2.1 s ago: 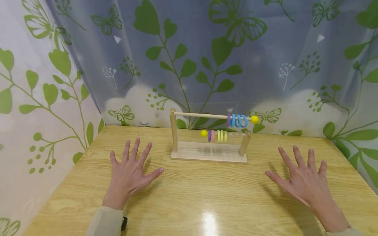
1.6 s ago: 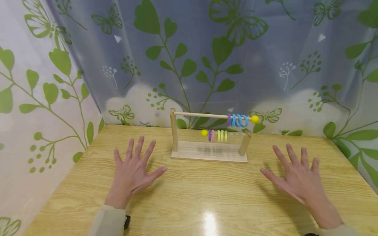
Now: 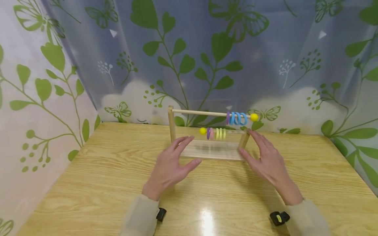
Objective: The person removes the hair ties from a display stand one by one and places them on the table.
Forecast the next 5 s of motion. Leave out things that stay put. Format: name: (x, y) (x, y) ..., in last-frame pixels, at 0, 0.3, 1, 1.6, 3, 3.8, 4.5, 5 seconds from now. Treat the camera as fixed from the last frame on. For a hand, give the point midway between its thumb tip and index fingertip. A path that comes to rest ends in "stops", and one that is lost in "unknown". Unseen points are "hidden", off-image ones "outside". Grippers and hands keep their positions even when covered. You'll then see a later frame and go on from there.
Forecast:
purple hair tie: (209, 134) (209, 134) (209, 134) (209, 134) (208, 133) (206, 133) (202, 132) (199, 132)
left hand: (197, 147) (201, 144) (205, 141) (209, 140) (209, 137) (206, 135) (203, 135) (199, 134)
right hand: (242, 138) (240, 136) (239, 131) (242, 130) stops

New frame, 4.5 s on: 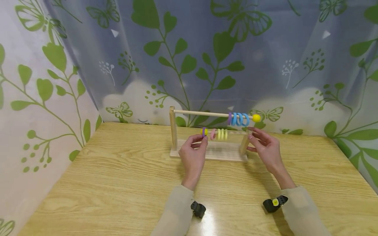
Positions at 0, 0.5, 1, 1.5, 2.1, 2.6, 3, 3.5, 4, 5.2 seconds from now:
purple hair tie: (204, 133) (200, 133) (197, 135) (195, 138) (196, 147) (195, 153) (193, 158) (188, 164) (184, 169) (184, 173)
left hand: (205, 136) (201, 135) (196, 135) (193, 139) (193, 145) (191, 151) (189, 155) (185, 158) stops

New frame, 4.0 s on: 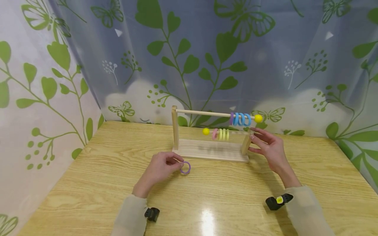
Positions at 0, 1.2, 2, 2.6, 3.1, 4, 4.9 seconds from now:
left hand: (184, 161) (186, 160) (195, 150) (203, 143) (208, 139) (213, 137) (214, 136)

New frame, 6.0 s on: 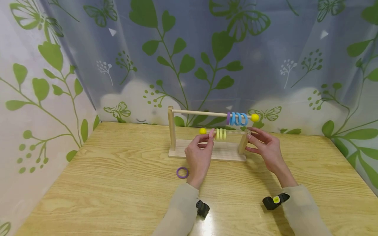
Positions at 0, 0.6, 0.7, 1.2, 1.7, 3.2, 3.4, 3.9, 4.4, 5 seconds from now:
pink hair tie: (211, 134) (210, 133) (210, 133) (208, 132) (205, 131) (195, 130) (193, 131) (193, 136) (193, 140) (197, 147)
left hand: (211, 135) (209, 135) (209, 135) (207, 135) (204, 134) (191, 132) (189, 132) (189, 135) (189, 138) (192, 145)

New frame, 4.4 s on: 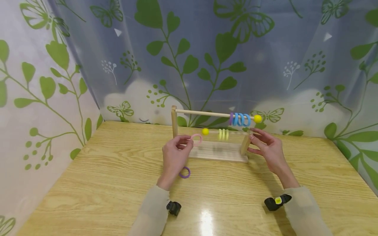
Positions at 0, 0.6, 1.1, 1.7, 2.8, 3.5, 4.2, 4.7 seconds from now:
pink hair tie: (196, 140) (199, 147) (199, 152) (200, 160) (198, 171) stops
left hand: (192, 138) (195, 145) (195, 150) (196, 156) (194, 164) (194, 166) (196, 163) (201, 156)

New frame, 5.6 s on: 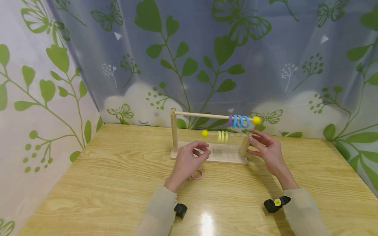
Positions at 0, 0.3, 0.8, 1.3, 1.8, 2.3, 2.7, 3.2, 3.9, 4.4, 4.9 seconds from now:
left hand: (209, 148) (211, 145) (214, 141) (216, 140) (218, 139) (217, 138) (217, 137) (217, 138) (217, 137) (214, 137) (212, 136)

